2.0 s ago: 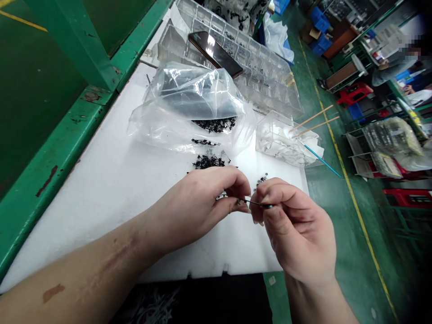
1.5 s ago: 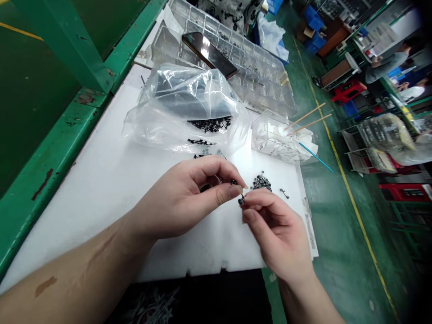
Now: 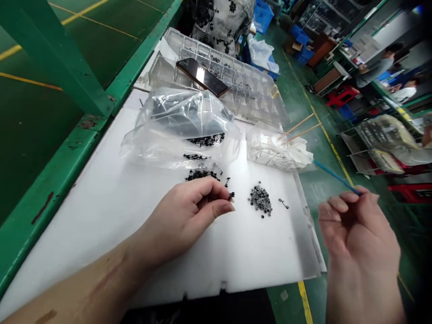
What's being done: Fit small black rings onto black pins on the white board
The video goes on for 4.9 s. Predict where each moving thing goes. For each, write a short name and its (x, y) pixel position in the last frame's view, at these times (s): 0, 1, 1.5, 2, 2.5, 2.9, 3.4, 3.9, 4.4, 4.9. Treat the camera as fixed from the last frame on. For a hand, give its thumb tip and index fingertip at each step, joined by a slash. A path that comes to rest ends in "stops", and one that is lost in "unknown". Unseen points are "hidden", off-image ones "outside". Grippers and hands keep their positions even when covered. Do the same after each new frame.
blue-handled thin brush: (324, 169) (276, 207) (276, 207) (318, 166) (308, 162) stops
small black pin: (230, 195) (230, 198) (229, 199) (233, 199) (234, 198) (232, 198) (234, 201) (241, 213) stops
small black ring: hidden hidden hidden hidden hidden hidden hidden (264, 216) (250, 223) (245, 215)
left hand: (230, 202)/(225, 207) (230, 204)/(226, 211) (229, 203)/(225, 211) (231, 202)/(226, 212) (233, 200)/(227, 212) (233, 202)/(227, 212) (232, 204)/(227, 213) (234, 215)/(234, 225) stops
right hand: (357, 190)/(352, 191) (317, 214)/(313, 214) (319, 215)/(316, 215) (347, 178)/(341, 186) (330, 172)/(323, 176) (344, 173)/(332, 183) (262, 219)/(258, 216) (264, 219)/(267, 215) (248, 225)/(253, 217) (239, 224)/(247, 218)

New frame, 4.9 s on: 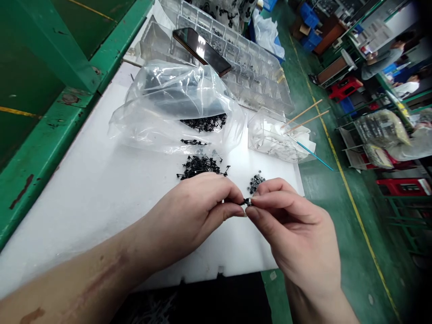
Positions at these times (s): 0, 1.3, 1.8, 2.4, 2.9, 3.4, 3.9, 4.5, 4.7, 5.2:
small black pin: (245, 202) (309, 214) (295, 196) stops
small black pin: hidden hidden hidden hidden (218, 206) (233, 189) (231, 187) (236, 188) (234, 193) (236, 187)
left hand: (237, 202)/(237, 213) (209, 196)/(210, 200) (207, 192)/(209, 205) (208, 200)/(204, 209) (213, 199)/(209, 210) (224, 187)/(228, 191) (223, 184)/(228, 188) (228, 190)/(235, 192) (230, 190)/(238, 194) (230, 185)/(232, 194)
right hand: (242, 211)/(252, 204) (310, 207)/(301, 211) (300, 190)/(294, 195) (291, 216)/(289, 222) (297, 175)/(298, 194) (260, 186)/(262, 199) (228, 192)/(227, 187) (240, 191)/(242, 192) (239, 197)/(237, 200) (299, 181)/(314, 173)

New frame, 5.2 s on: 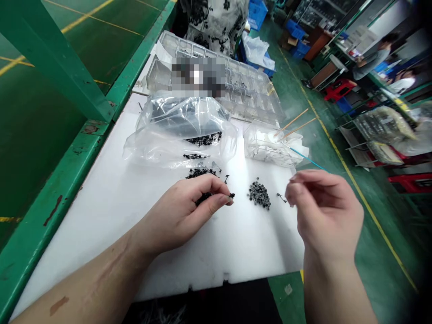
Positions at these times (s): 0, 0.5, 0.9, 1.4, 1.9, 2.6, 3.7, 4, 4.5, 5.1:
blue-handled thin brush: (307, 159) (303, 156) (316, 155) (284, 196) (279, 196) (307, 184) (302, 157) stops
small black ring: hidden hidden hidden hidden hidden hidden hidden hidden (268, 206) (235, 200)
right hand: (287, 187)/(298, 179) (323, 160)/(319, 171) (348, 165)/(343, 172) (326, 195)/(321, 195) (318, 193)/(311, 195) (351, 186)/(342, 188) (300, 195)/(302, 199) (266, 208)/(266, 212) (267, 207)/(269, 206) (232, 209)/(241, 202)

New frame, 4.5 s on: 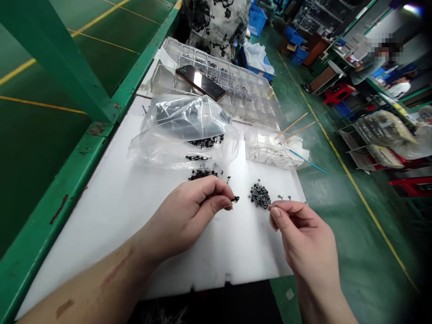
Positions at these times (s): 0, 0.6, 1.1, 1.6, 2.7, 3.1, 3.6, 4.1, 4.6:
blue-handled thin brush: (305, 159) (305, 159) (305, 159) (305, 159) (305, 159) (304, 159) (308, 158) (281, 198) (274, 200)
small black pin: (235, 199) (235, 200) (233, 201) (234, 210) (223, 193) (225, 195) (226, 196) stops
small black ring: (270, 208) (238, 200) hidden hidden hidden hidden hidden hidden hidden
left hand: (228, 195)/(232, 205) (227, 197)/(230, 208) (223, 194)/(230, 207) (227, 204)/(229, 202) (228, 194)/(211, 198) (223, 193)/(211, 198) (225, 197)/(212, 203) stops
right hand: (269, 208)/(271, 208) (235, 209)/(244, 202) (228, 205)/(230, 196) (235, 215)/(237, 212) (318, 182)/(321, 187) (328, 170)/(326, 177) (328, 163)/(332, 171) (324, 200)/(318, 201) (315, 198)/(310, 201)

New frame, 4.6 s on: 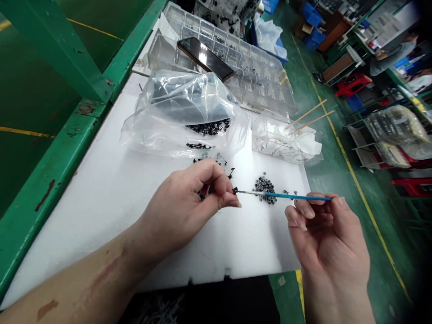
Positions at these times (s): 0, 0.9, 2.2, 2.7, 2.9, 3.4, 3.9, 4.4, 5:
blue-handled thin brush: (286, 195) (287, 195) (315, 152) stops
small black pin: (234, 191) (235, 191) (233, 194) (233, 193) (237, 195) (241, 200) (241, 203) (243, 203) (238, 208)
small black ring: hidden hidden hidden hidden (287, 205) (255, 205) (243, 203) hidden hidden
left hand: (232, 193)/(216, 199) (232, 193)/(219, 200) (231, 189)/(215, 201) (227, 192)/(215, 202) (231, 195)/(220, 205) (235, 201)/(224, 214) (230, 201)/(222, 216) (229, 201)/(227, 219) (231, 196)/(223, 214)
right hand: (335, 195)/(326, 199) (337, 196)/(330, 199) (353, 170)/(342, 180) (274, 203)/(271, 203) (287, 205)/(288, 208) (248, 212)/(257, 205) (239, 212)/(244, 201) (238, 210)/(241, 199) (233, 213)/(236, 211)

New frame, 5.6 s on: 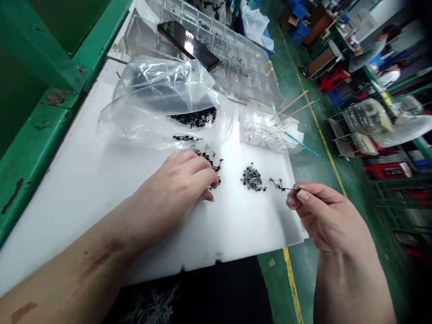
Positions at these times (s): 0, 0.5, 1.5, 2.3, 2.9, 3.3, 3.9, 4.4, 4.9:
small black pin: (290, 189) (282, 184) hidden hidden hidden hidden hidden hidden hidden
small black pin: hidden hidden hidden (220, 182) (228, 193) (230, 194) (230, 196) (235, 191) (240, 189)
left hand: (210, 187)/(212, 190) (204, 185)/(204, 195) (204, 175)/(207, 185) (207, 177)/(214, 174) (224, 191)/(226, 195) (225, 192)/(237, 185) (222, 191)/(229, 202) (225, 187)/(227, 199) (227, 189)/(234, 197)
right hand: (295, 191)/(296, 189) (292, 183)/(290, 180) (283, 180)/(287, 174) (224, 186)/(224, 176) (227, 206)/(236, 188) (223, 206)/(242, 187) (228, 205)/(242, 184) (251, 205)/(256, 180) (276, 174)/(279, 162)

